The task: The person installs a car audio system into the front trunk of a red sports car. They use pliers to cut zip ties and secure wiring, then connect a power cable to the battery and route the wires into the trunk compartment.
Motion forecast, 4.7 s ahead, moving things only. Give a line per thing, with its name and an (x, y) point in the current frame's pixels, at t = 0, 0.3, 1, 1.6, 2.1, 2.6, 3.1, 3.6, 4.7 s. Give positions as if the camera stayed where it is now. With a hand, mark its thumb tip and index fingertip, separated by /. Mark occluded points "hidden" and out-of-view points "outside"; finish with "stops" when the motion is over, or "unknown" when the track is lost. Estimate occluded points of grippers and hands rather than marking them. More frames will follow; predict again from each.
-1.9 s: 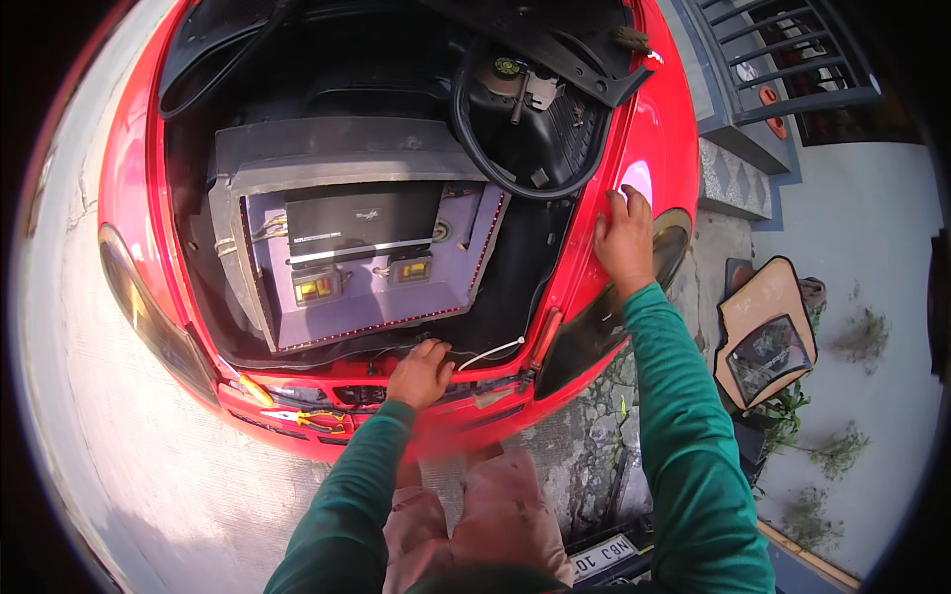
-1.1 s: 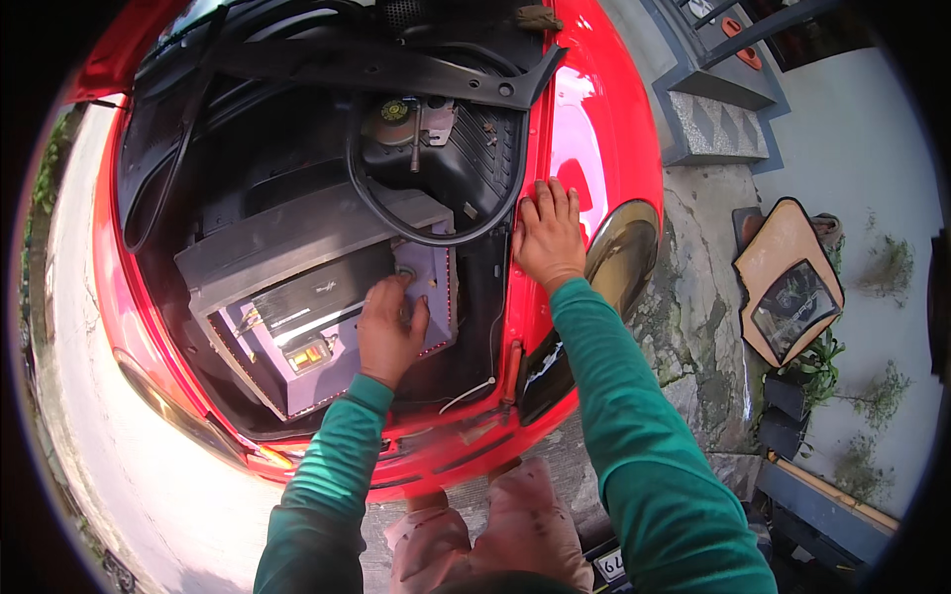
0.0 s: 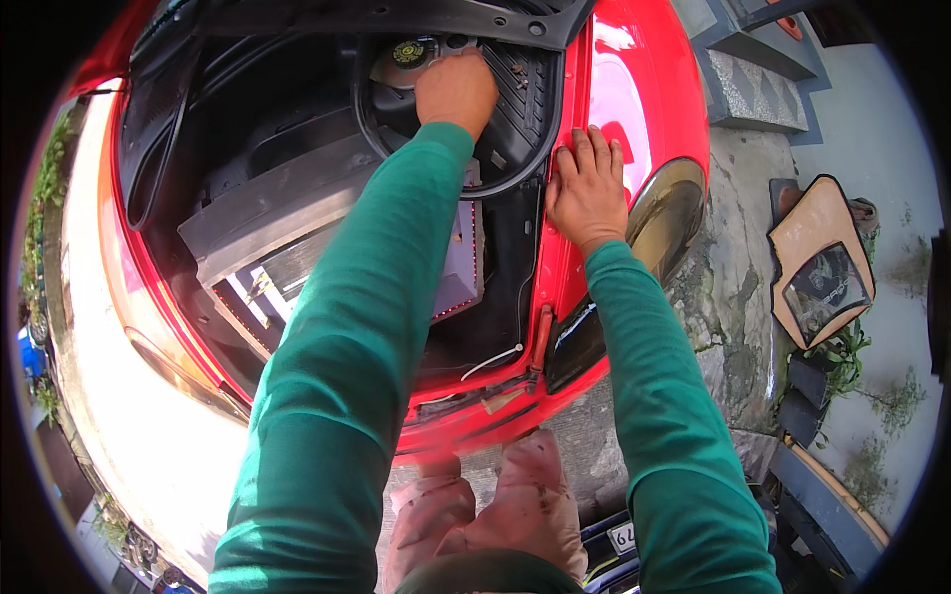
silver metal bracket plate with round hole: (459, 46) (483, 54) (357, 351) (384, 459) (408, 430) (402, 406) (386, 396) hidden hidden
slim metal socket wrench: (407, 169) (387, 236) (357, 393) (400, 498) hidden hidden hidden hidden hidden
left hand: (489, 69)/(468, 66) (504, 75)/(492, 75) (361, 397)/(355, 398) (422, 492)/(416, 492) (411, 457)/(404, 450) (400, 433)/(401, 430) (397, 425)/(397, 426) (394, 426)/(395, 425) (402, 434)/(401, 428)
right hand: (558, 175)/(565, 151) (560, 177)/(568, 153) (575, 161)/(579, 139) (434, 437)/(436, 423) (440, 418)/(441, 408) (419, 403)/(415, 397) (400, 394)/(397, 388) (400, 393)/(394, 388) (404, 401)/(394, 385)

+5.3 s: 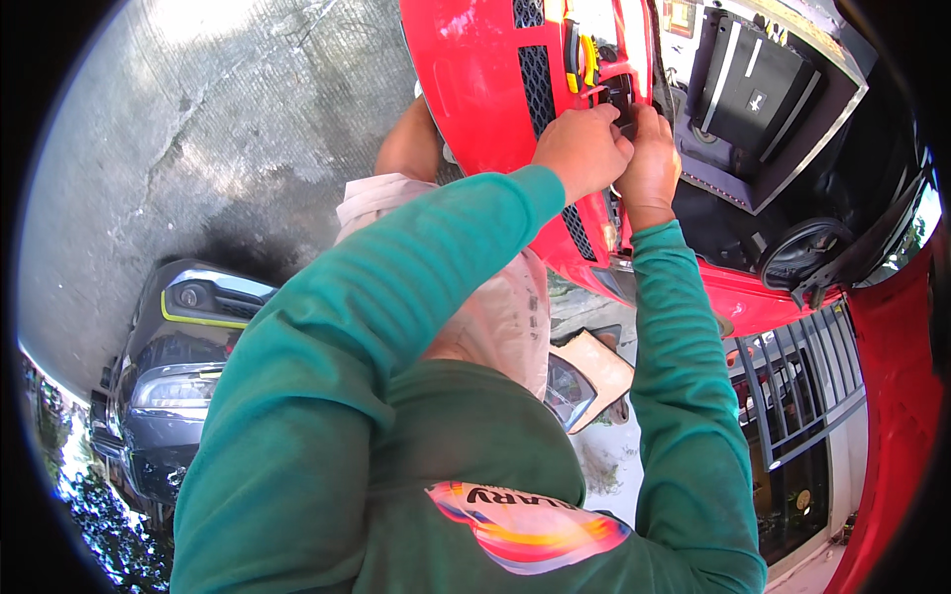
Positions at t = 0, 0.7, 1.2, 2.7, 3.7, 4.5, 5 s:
silver metal bracket plate with round hole: hidden hidden (581, 103) outside outside stops
left hand: (622, 139)/(607, 115) (547, 80)/(554, 79) (569, 93)/(569, 95) outside (581, 104)/(592, 80) (575, 109)/(574, 116) (564, 112)/(561, 118)
right hand: (617, 128)/(633, 110) (540, 81)/(547, 68) (692, 230)/(699, 228) (777, 298)/(779, 287) (631, 157)/(635, 144) (636, 150)/(636, 144) (639, 154)/(638, 145)

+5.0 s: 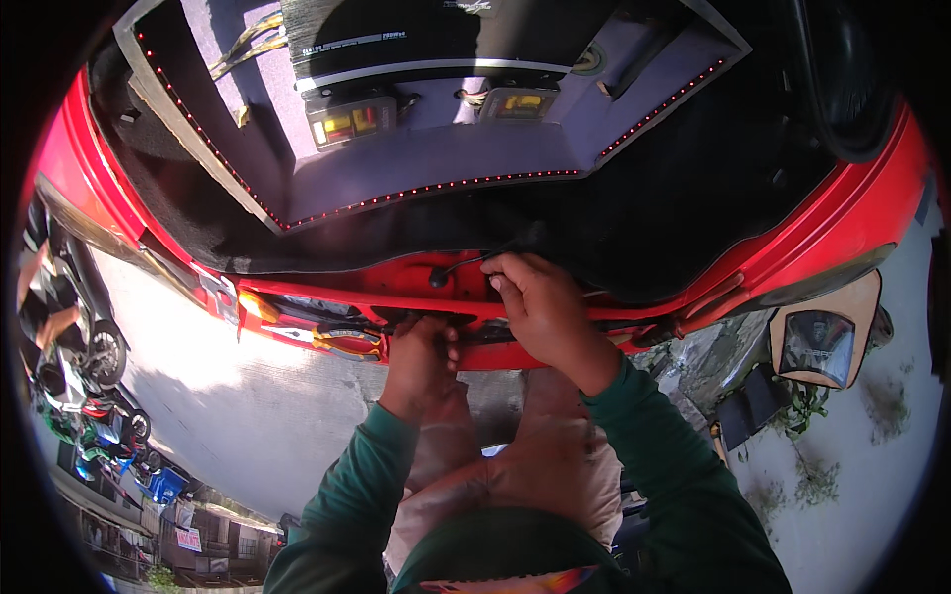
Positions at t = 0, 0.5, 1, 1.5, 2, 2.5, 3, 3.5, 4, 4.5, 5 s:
left hand: (435, 317)/(444, 316) (427, 331)/(435, 331) (429, 333)/(437, 332) (446, 355)/(446, 350) (444, 365)/(440, 349) (421, 335)/(445, 343) (451, 306)/(458, 304) (478, 277)/(494, 276) (491, 279)/(508, 284) (474, 288)/(498, 290) (466, 293)/(481, 288)
right hand: (503, 278)/(493, 269) (500, 296)/(489, 279) (487, 293)/(473, 280) (491, 295)/(469, 277) (490, 300)/(474, 280) (480, 293)/(471, 284) (484, 277)/(483, 271) (514, 253)/(508, 258) (503, 240)/(509, 255) (512, 232)/(518, 246) (438, 264)/(419, 257)

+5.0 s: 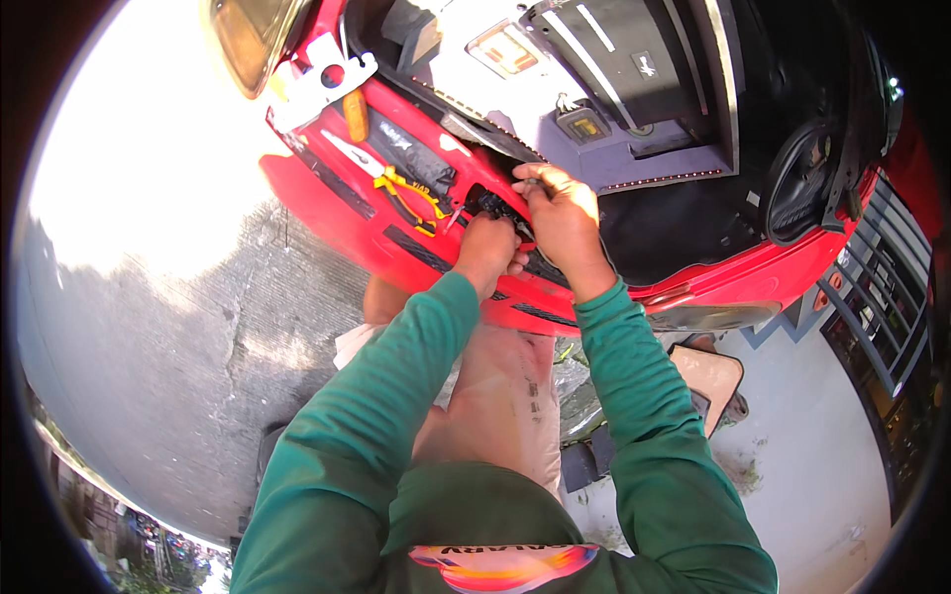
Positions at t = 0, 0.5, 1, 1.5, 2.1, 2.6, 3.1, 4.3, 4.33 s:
left hand: (508, 227)/(518, 229) (490, 235)/(489, 239) (487, 239)/(486, 246) (491, 238)/(490, 243) (490, 238)/(492, 246) (486, 236)/(494, 250) (490, 234)/(496, 243) (504, 228)/(507, 226) (504, 228)/(508, 227)
right hand: (531, 187)/(519, 174) (492, 176)/(486, 168) (471, 181)/(473, 178) (478, 178)/(471, 175) (488, 181)/(478, 175) (487, 181)/(477, 175) (478, 181)/(474, 180) (488, 175)/(483, 172) (488, 175)/(483, 172)

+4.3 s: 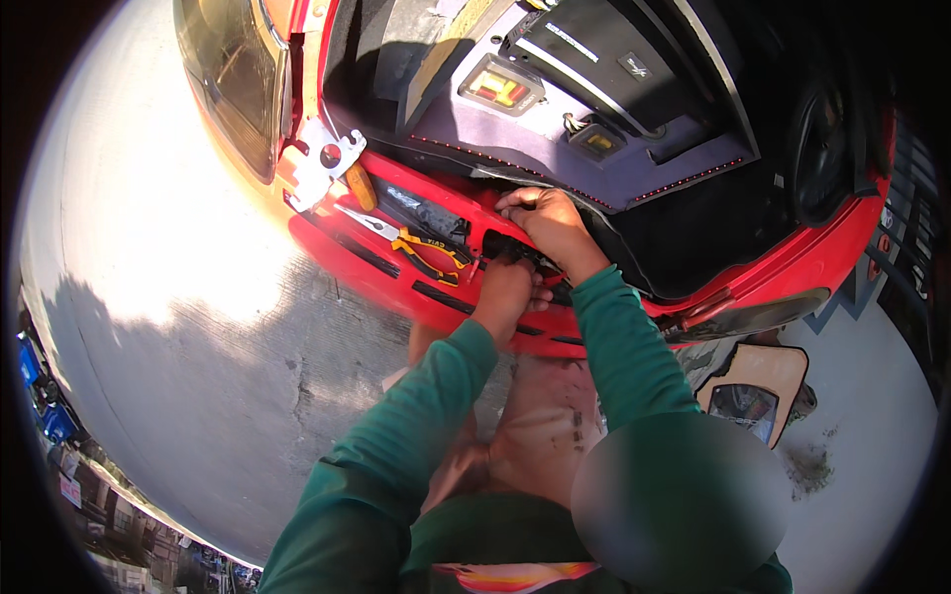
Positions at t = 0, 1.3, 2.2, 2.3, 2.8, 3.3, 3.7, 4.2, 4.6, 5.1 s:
silver metal bracket plate with round hole: (325, 160) (325, 160) (563, 274) (564, 269) (563, 261) (579, 266) (539, 267) (531, 257) (525, 251) (517, 243)
left hand: (530, 263)/(535, 260) (573, 246)/(579, 258) (554, 239)/(567, 246) (554, 237)/(567, 241) (562, 222)/(569, 212) (559, 285)/(548, 260) (510, 294)/(496, 268) (561, 273)/(553, 227) (557, 278)/(543, 229) (539, 292)/(524, 236)
right hand: (505, 213)/(500, 211) (426, 192)/(406, 154) (620, 295)/(602, 295) (615, 300)/(602, 294) (611, 297)/(596, 287) (616, 308)/(607, 298) (577, 303)/(568, 296) (559, 292)/(543, 283) (559, 286)/(537, 277) (552, 280)/(529, 271)

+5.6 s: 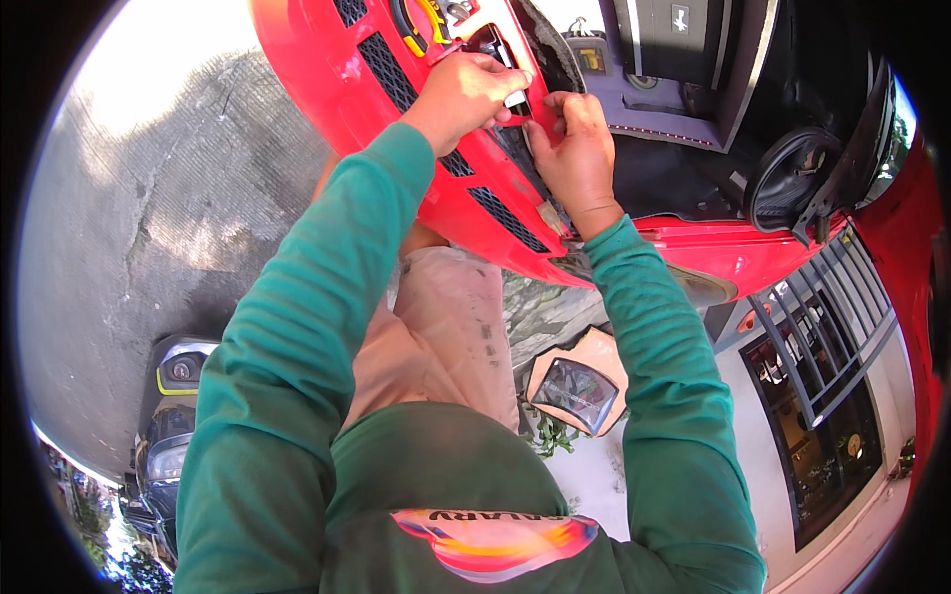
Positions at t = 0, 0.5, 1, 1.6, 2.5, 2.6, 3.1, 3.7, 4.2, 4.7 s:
silver metal bracket plate with round hole: (514, 92) (509, 83) (506, 80) (501, 79) (508, 64) (508, 65) (508, 71) (508, 79) (503, 82) (500, 81)
left hand: (522, 82)/(520, 85) (511, 81)/(506, 84) (509, 72)/(496, 69) (505, 78)/(498, 78) (512, 79)/(503, 76) (516, 80)/(502, 79) (520, 82)/(507, 85) (499, 79)/(492, 67) (491, 82)/(490, 75) (491, 84)/(484, 72)
right hand: (535, 127)/(548, 102) (551, 154)/(566, 135) (547, 152)/(562, 131) (541, 152)/(557, 132) (544, 148)/(561, 131) (545, 145)/(563, 128) (533, 113)/(555, 106) (527, 121)/(545, 112) (520, 122)/(541, 108) (519, 123)/(540, 108)

